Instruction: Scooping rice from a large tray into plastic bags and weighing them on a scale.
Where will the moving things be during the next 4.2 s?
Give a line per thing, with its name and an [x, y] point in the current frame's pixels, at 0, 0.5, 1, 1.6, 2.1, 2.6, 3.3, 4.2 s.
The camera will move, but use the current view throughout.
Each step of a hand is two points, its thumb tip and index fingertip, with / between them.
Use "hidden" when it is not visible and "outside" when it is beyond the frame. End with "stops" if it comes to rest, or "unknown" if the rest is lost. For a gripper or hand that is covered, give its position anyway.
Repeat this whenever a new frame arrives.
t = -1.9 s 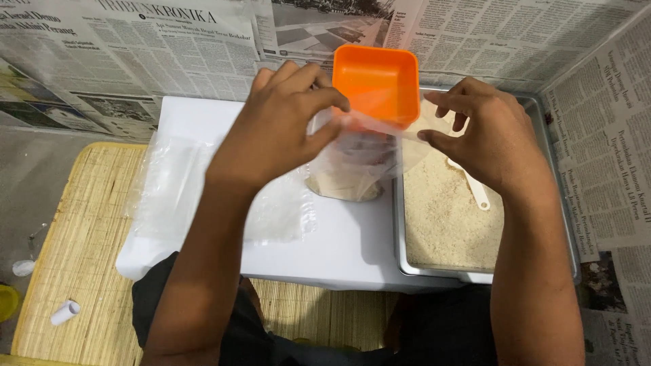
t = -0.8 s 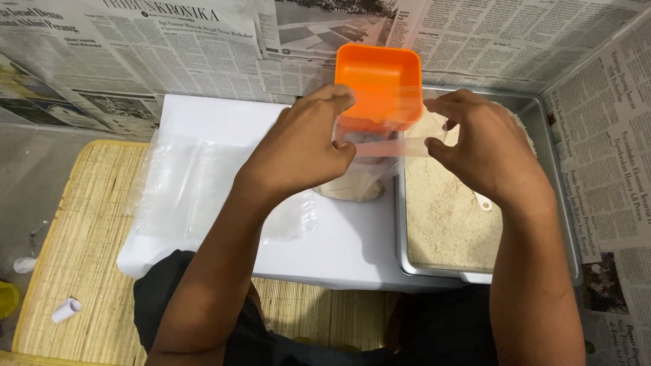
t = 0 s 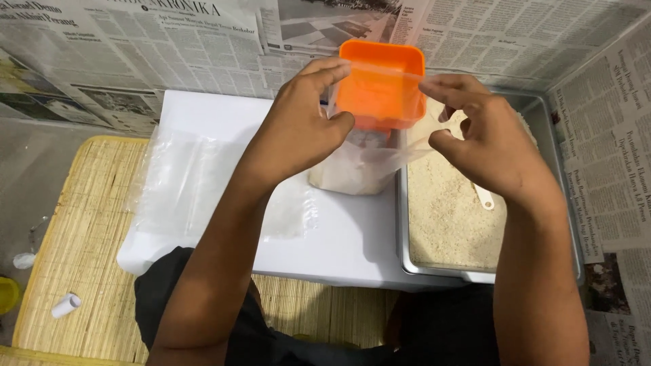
white plastic measuring scoop: [484, 197] [484, 197] [473, 171] [483, 165] [470, 158] [489, 151] [493, 110] [427, 80]
left hand: [340, 119]/[344, 74] [341, 120]/[342, 76] [344, 117]/[355, 74] [442, 236]/[448, 207] [422, 233]/[416, 192] [465, 243]/[479, 232] [339, 118]/[373, 104] [331, 106]/[333, 102]
right hand: [443, 140]/[420, 91] [456, 104]/[456, 65] [472, 185]/[486, 180] [490, 180]/[497, 171] [478, 169]/[483, 163] [512, 155]/[500, 152] [500, 132]/[505, 112] [437, 101]/[443, 73]

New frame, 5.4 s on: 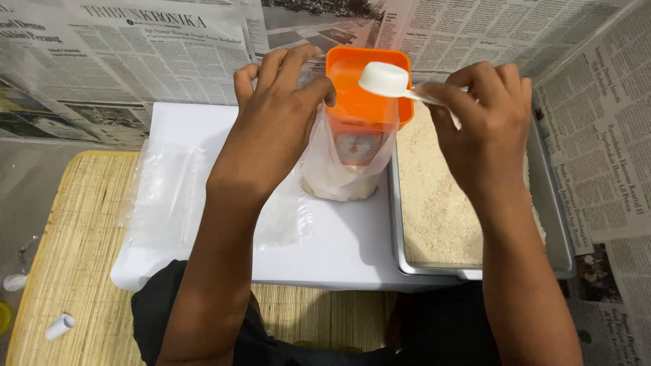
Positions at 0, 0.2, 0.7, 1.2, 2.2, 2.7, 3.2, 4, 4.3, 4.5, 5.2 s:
white plastic measuring scoop: [401, 87] [478, 59] [489, 149] [481, 143] [398, 108] [394, 102] [504, 93] [476, 164] [498, 157] [512, 147] [417, 88]
clear plastic bag with rice: [349, 140] [357, 143] [354, 136] [354, 136] [356, 148] [354, 148] [376, 137] [356, 134] [356, 134] [356, 134] [350, 146]
left hand: [319, 108]/[322, 105] [346, 126]/[364, 113] [434, 223]/[437, 184] [419, 214]/[421, 177] [337, 110]/[316, 128] [330, 108]/[320, 121] [373, 120]/[364, 133] [413, 204]/[419, 180] [420, 204]/[424, 186] [445, 226]/[450, 220] [336, 123]/[312, 145]
right hand: [432, 88]/[429, 85] [472, 85]/[483, 76] [505, 157]/[503, 160] [501, 150]/[488, 150] [416, 141]/[407, 110] [420, 139]/[410, 111] [510, 121]/[515, 121] [486, 175]/[483, 177] [515, 173]/[504, 176] [531, 167]/[516, 167] [447, 130]/[428, 120]

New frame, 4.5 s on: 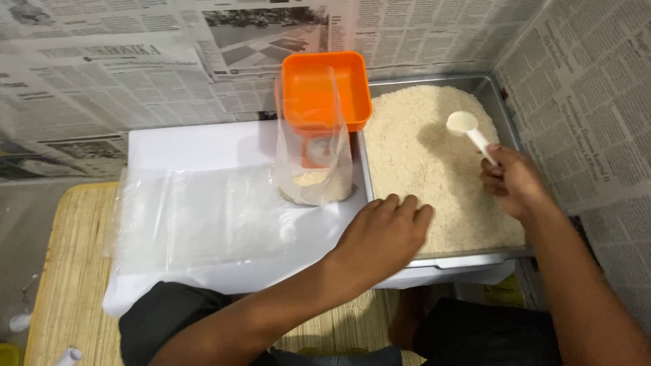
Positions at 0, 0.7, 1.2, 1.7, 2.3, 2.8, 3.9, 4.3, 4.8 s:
white plastic measuring scoop: [471, 132] [343, 95] [320, 115] [312, 113] [418, 114] [448, 176] [379, 117] [325, 122] [316, 124]
clear plastic bag with rice: [313, 142] [309, 155] [310, 156] [308, 157] [309, 149] [309, 149] [309, 149] [310, 156] [308, 156]
left hand: [405, 224]/[408, 217] [273, 139]/[251, 164] [264, 137]/[258, 162] [257, 134]/[255, 160] [376, 254]/[375, 248] [380, 241]/[372, 197] [300, 215]/[295, 207] [277, 168]/[292, 149] [279, 166]/[280, 166]
right hand: [493, 150]/[479, 152] [377, 131]/[361, 123] [350, 150]/[337, 135] [351, 149]/[341, 136] [430, 152]/[433, 147] [455, 200]/[457, 197] [408, 160]/[392, 155] [349, 164]/[348, 154] [348, 163]/[341, 149]

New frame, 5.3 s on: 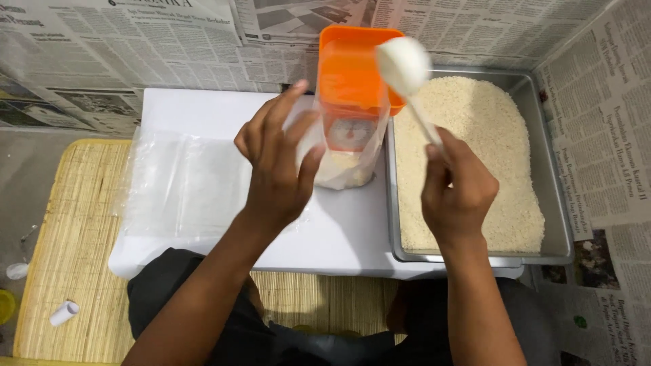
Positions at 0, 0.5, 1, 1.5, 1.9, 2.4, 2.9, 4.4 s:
white plastic measuring scoop: [411, 91] [490, 146] [468, 162] [473, 136] [456, 92] [404, 85] [385, 90] [470, 171]
left hand: [322, 146]/[323, 121] [412, 239]/[422, 204] [410, 226]/[410, 182] [416, 238]/[427, 202] [400, 266]/[412, 258] [327, 126]/[336, 119] [314, 122]/[320, 120] [408, 235]/[407, 192]
right hand: [438, 143]/[436, 128] [489, 176]/[493, 177] [477, 182]/[465, 182] [483, 164]/[468, 163] [473, 134]/[454, 131] [419, 137]/[410, 131] [406, 136]/[407, 124] [473, 196]/[474, 191]

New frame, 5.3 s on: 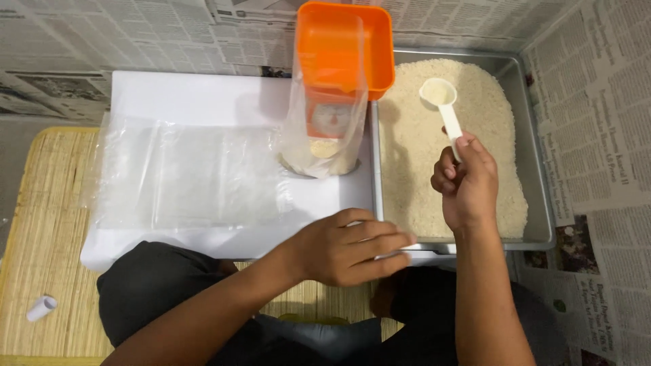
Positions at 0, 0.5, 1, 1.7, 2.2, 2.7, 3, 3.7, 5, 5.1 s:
white plastic measuring scoop: [446, 108] [397, 62] [356, 72] [351, 76] [339, 78] [462, 101] [468, 144] [454, 152] [358, 67] [356, 69]
left hand: [400, 262]/[411, 253] [290, 114]/[316, 104] [287, 109]/[293, 111] [283, 108]/[291, 110] [277, 108]/[289, 111] [359, 222]/[367, 219] [384, 228]/[391, 189] [384, 219]/[384, 175] [295, 128]/[316, 114] [293, 128]/[310, 121]
right hand: [463, 140]/[448, 131] [416, 124]/[405, 101] [372, 125]/[372, 101] [371, 126]/[372, 101] [378, 128]/[368, 105] [464, 144]/[468, 139] [471, 174]/[476, 172] [468, 175]/[454, 172] [383, 116]/[379, 103] [380, 116]/[377, 105]

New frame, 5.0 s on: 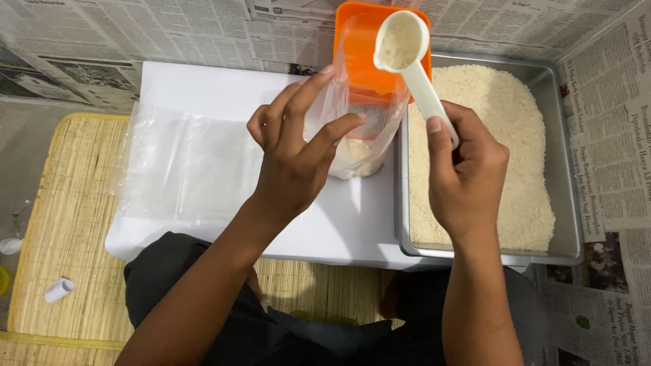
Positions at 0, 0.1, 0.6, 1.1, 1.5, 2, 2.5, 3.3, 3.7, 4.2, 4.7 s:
white plastic measuring scoop: [412, 69] [409, 72] [405, 73] [397, 70] [471, 73] [444, 169] [443, 173] [449, 166] [471, 153] [492, 80] [420, 79]
left hand: [337, 126]/[362, 114] [336, 126]/[355, 121] [323, 120]/[339, 119] [332, 119]/[340, 114] [357, 177]/[360, 158] [417, 231]/[427, 196] [419, 231]/[425, 190] [418, 233]/[424, 190] [425, 252]/[441, 246] [337, 97]/[370, 84] [330, 71]/[331, 80]
right hand: [433, 121]/[428, 108] [429, 120]/[426, 109] [426, 120]/[429, 105] [425, 125]/[423, 100] [478, 132]/[481, 119] [468, 194]/[460, 193] [463, 194]/[451, 193] [469, 192]/[454, 189] [486, 183]/[472, 178] [507, 134]/[489, 128] [436, 127]/[436, 114]

